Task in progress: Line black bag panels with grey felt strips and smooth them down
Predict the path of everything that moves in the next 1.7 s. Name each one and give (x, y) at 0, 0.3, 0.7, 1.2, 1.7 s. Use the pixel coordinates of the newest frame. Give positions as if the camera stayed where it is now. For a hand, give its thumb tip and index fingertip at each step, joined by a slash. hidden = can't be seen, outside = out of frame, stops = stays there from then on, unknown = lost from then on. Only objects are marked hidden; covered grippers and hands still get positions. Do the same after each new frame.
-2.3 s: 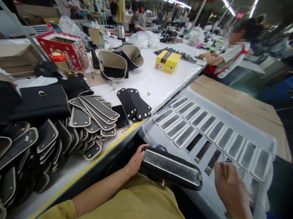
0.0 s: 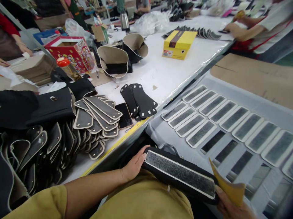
yellow plastic scraper: (233, 195) (234, 197) (233, 198) (236, 200) hidden
left hand: (146, 154)/(151, 147) (143, 155)/(148, 148) (146, 163)/(150, 149) (146, 150)/(151, 149) (149, 153)/(153, 149)

